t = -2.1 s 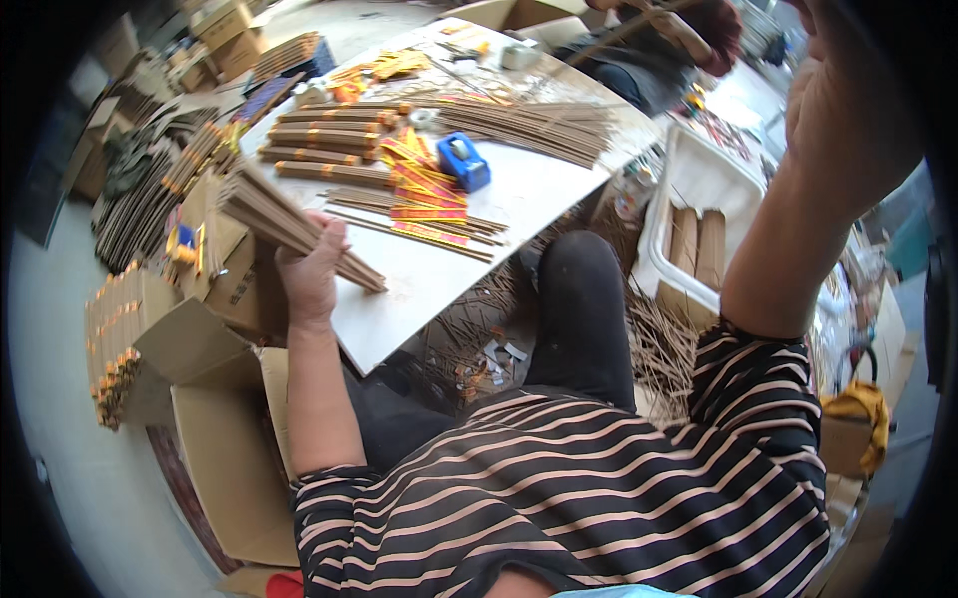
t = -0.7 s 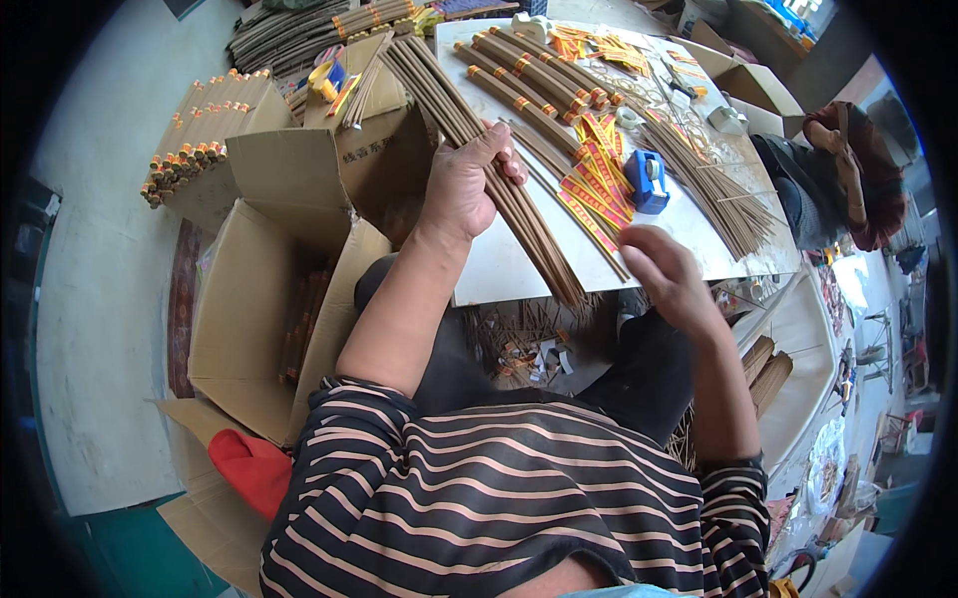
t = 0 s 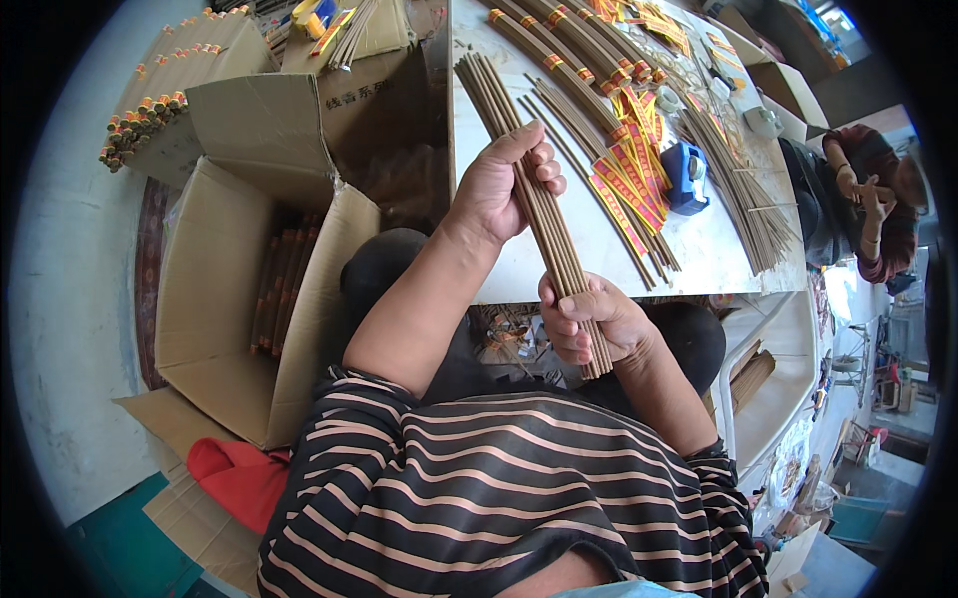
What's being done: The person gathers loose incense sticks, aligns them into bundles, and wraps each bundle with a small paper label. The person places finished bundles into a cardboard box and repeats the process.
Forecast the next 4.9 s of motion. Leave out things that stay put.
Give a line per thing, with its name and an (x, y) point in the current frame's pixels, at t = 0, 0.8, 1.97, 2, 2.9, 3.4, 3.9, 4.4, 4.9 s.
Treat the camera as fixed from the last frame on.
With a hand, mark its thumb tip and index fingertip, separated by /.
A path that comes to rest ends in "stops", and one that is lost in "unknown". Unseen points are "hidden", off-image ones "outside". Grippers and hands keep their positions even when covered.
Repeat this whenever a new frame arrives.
bundle of brown incense sticks: (539, 209) (537, 212) (555, 220) (553, 217) (535, 218) (526, 211) (524, 215) (527, 223) (528, 222)
left hand: (531, 121)/(537, 137) (543, 135)/(534, 154) (580, 138)/(566, 146) (575, 141)/(560, 148) (546, 149)/(534, 168) (537, 138)/(525, 161) (530, 135)/(522, 160) (527, 135)/(516, 161) (537, 141)/(521, 164)
right hand: (560, 305)/(544, 294) (537, 312)/(545, 306) (622, 232)/(564, 255) (597, 258)/(554, 269) (529, 288)/(540, 288) (524, 280)/(535, 277) (521, 292)/(532, 287) (523, 300)/(529, 299) (522, 295)/(531, 295)

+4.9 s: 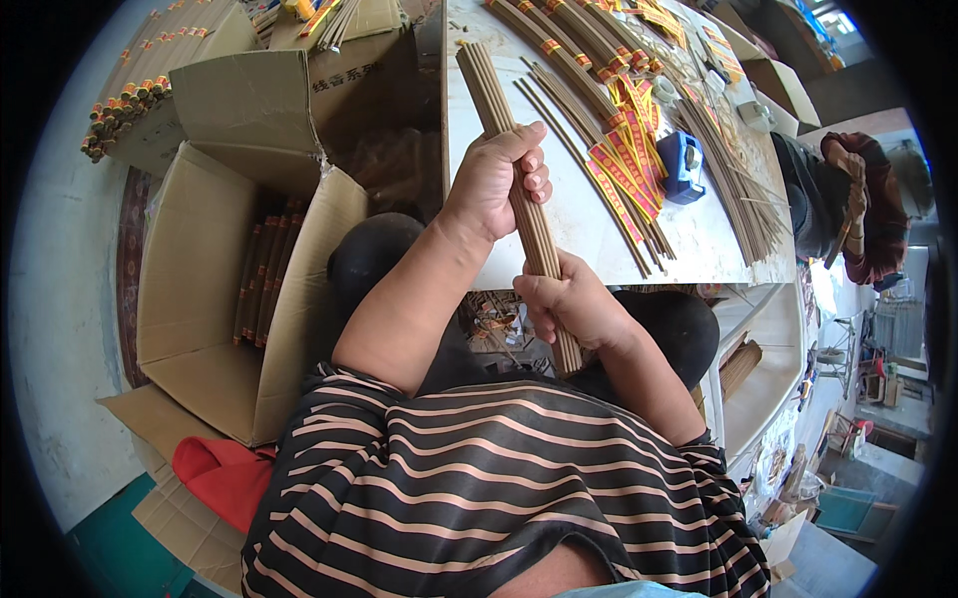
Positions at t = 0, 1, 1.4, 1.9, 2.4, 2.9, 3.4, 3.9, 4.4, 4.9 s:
bundle of brown incense sticks: (527, 206) (507, 181) (507, 172) (523, 167) (523, 177) (510, 178) (520, 180) (515, 186) (596, 160) (588, 136)
single brown incense stick: hidden hidden hidden (710, 149) (541, 89) hidden hidden hidden hidden hidden
left hand: (539, 124)/(522, 146) (515, 119)/(492, 147) (494, 96)/(479, 132) (525, 109)/(521, 128) (515, 112)/(531, 131) (496, 102)/(508, 129) (528, 126)/(515, 137) (524, 112)/(512, 136) (644, 169)/(627, 165) (634, 150)/(616, 156)
right hand: (520, 282)/(528, 282) (531, 304)/(540, 300) (723, 211)/(725, 211) (738, 203)/(741, 208) (589, 209)/(592, 185) (540, 221)/(540, 194) (516, 245)/(522, 247) (513, 263)/(530, 263) (534, 188)/(544, 148) (527, 191)/(529, 169)

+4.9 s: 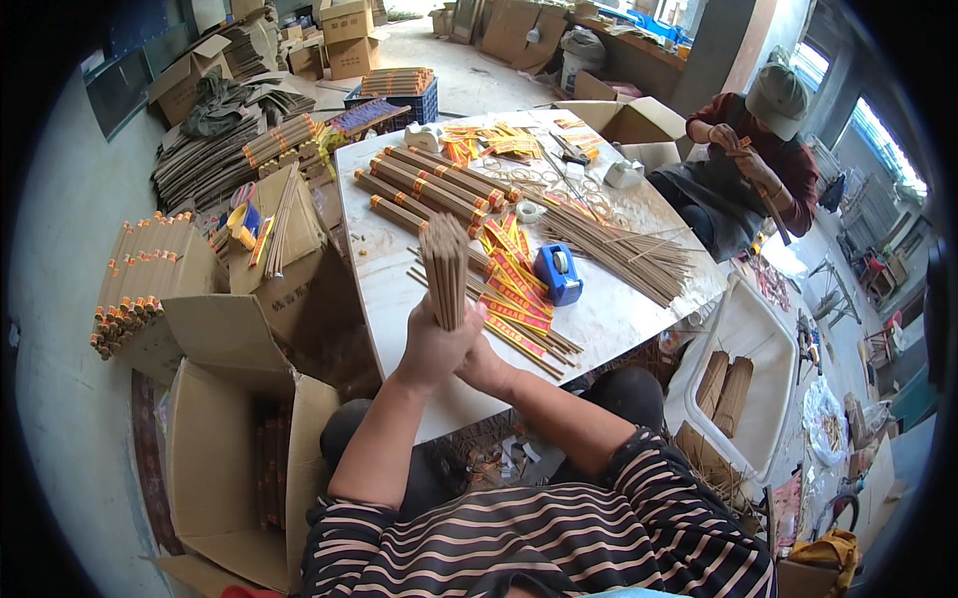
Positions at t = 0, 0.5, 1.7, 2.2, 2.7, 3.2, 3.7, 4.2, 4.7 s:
bundle of brown incense sticks: (451, 302) (423, 350) (404, 343) (400, 341) (400, 341) (404, 345) (395, 353) (404, 353) (404, 346)
single brown incense stick: hidden hidden hidden hidden (411, 331) (425, 342) (440, 353) (621, 279) hidden
left hand: (476, 300)/(462, 312) (429, 313)/(418, 325) (396, 310)/(403, 334) (397, 314)/(408, 333) (397, 311)/(408, 328) (391, 312)/(406, 324) (370, 309)/(392, 311) (390, 307)/(390, 329) (399, 302)/(396, 327)
right hand: (432, 358)/(429, 341) (438, 411)/(449, 406) (437, 401)/(457, 394) (439, 382)/(456, 367) (438, 382)/(453, 371) (438, 380)/(450, 371) (475, 388)/(481, 384) (619, 293)/(624, 292) (609, 277)/(615, 267)

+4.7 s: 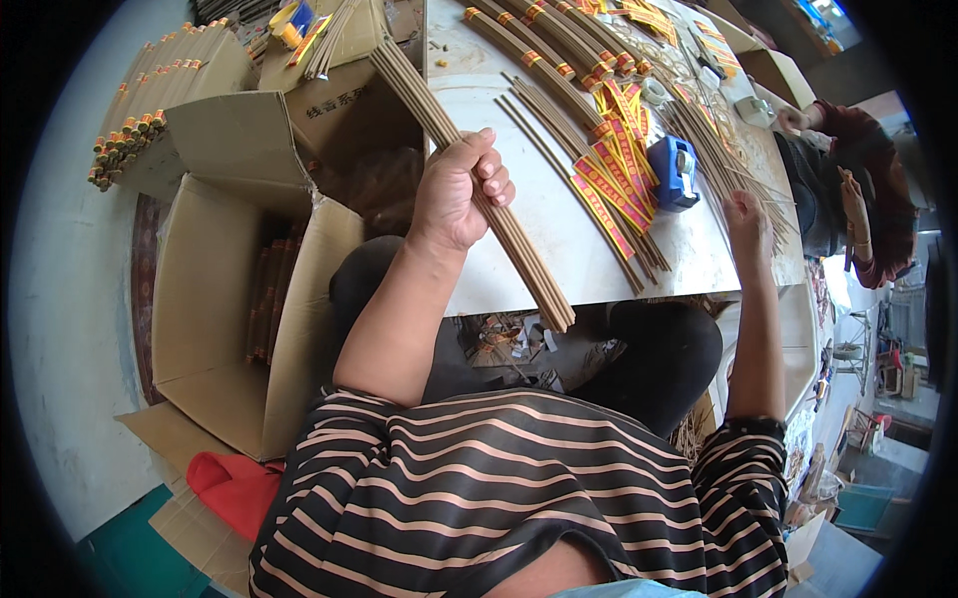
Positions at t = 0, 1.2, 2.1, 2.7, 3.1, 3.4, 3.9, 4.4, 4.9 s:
bundle of brown incense sticks: (479, 187) (560, 138) (528, 154) (538, 191) (536, 241) (541, 172) (519, 146) (509, 139) (517, 133)
left hand: (489, 128)/(475, 159) (641, 170)/(606, 173) (603, 169)/(575, 181) (628, 163)/(573, 170) (827, 135)/(671, 137) (698, 144)/(642, 134) (641, 127)/(593, 142) (623, 115)/(578, 125) (613, 45)/(562, 53)
right hand: (721, 206)/(729, 199) (504, 220)/(507, 196) (494, 216)/(496, 207) (496, 312)/(519, 316) (502, 305)/(508, 286) (494, 230)/(502, 217) (485, 211)/(495, 198) (489, 198)/(497, 186) (487, 248)/(507, 246)

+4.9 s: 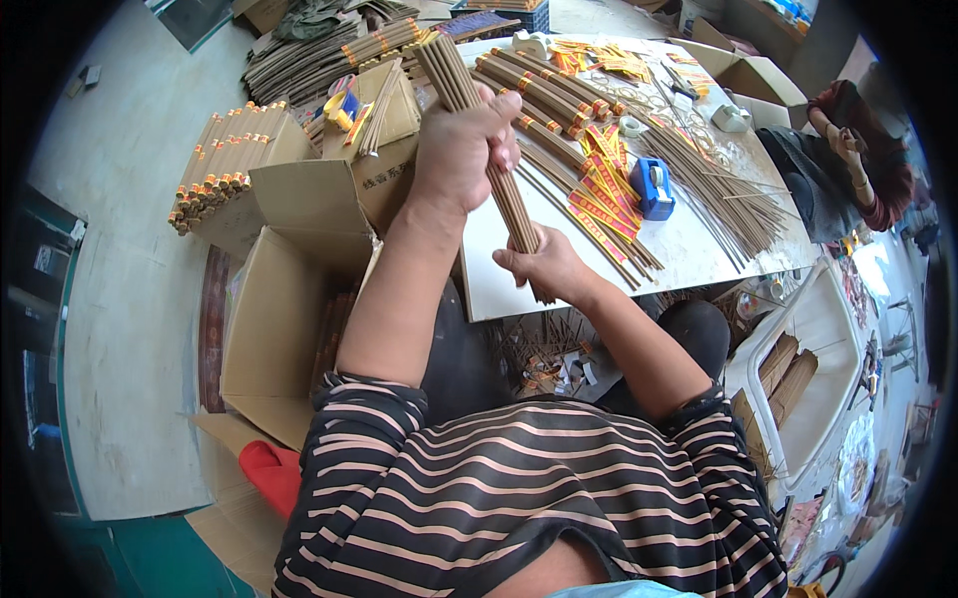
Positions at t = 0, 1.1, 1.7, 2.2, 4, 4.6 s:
bundle of brown incense sticks: (493, 167) (526, 196) (512, 194) (515, 189) (612, 228) (641, 234)
left hand: (520, 99)/(494, 113) (562, 192)/(547, 201) (555, 195)/(535, 205) (554, 170)/(529, 179) (630, 276)/(617, 272) (621, 272)/(623, 252)
right hand: (495, 255)/(512, 256) (510, 250)/(506, 236) (502, 254)/(499, 235) (510, 275)/(530, 276) (610, 155)/(621, 179) (631, 162)/(645, 194)

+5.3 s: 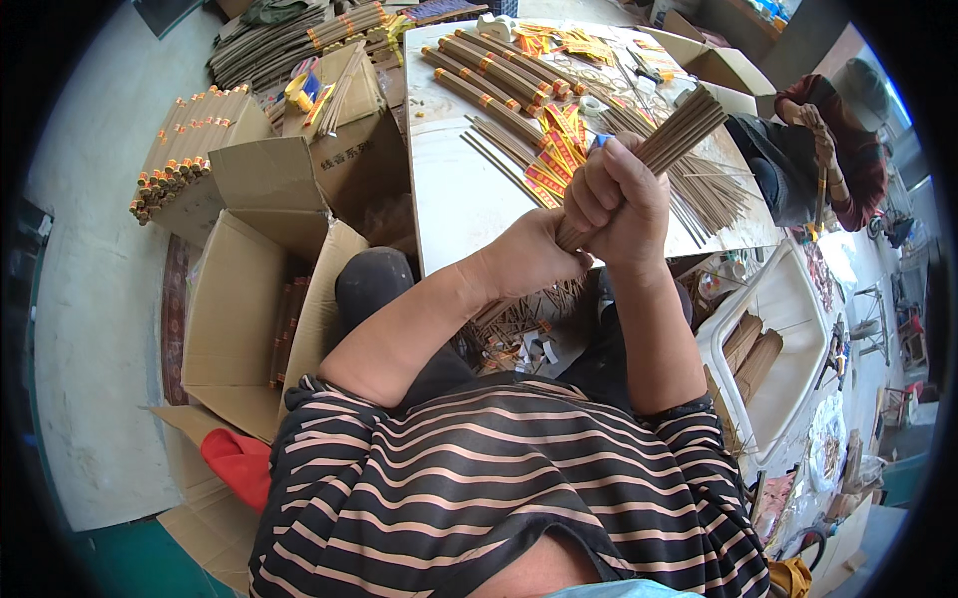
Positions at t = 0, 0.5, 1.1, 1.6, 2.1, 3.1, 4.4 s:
bundle of brown incense sticks: (606, 202) (582, 220) (444, 180) (435, 220) (439, 231) (494, 260) (495, 247)
red and yellow paper label: hidden hidden hidden (557, 167) (563, 165) (493, 268) (509, 229)
left hand: (591, 264)/(588, 246) (566, 246)/(562, 225) (478, 213)/(465, 214) (458, 261)/(449, 258) (464, 266)/(453, 265) (522, 294)/(516, 282) (523, 272)/(525, 268)
right hand: (614, 144)/(621, 174) (615, 132)/(627, 165) (560, 192)/(567, 184) (553, 195)/(560, 187) (559, 181)/(568, 190) (505, 272)/(511, 284) (514, 230)/(531, 244)

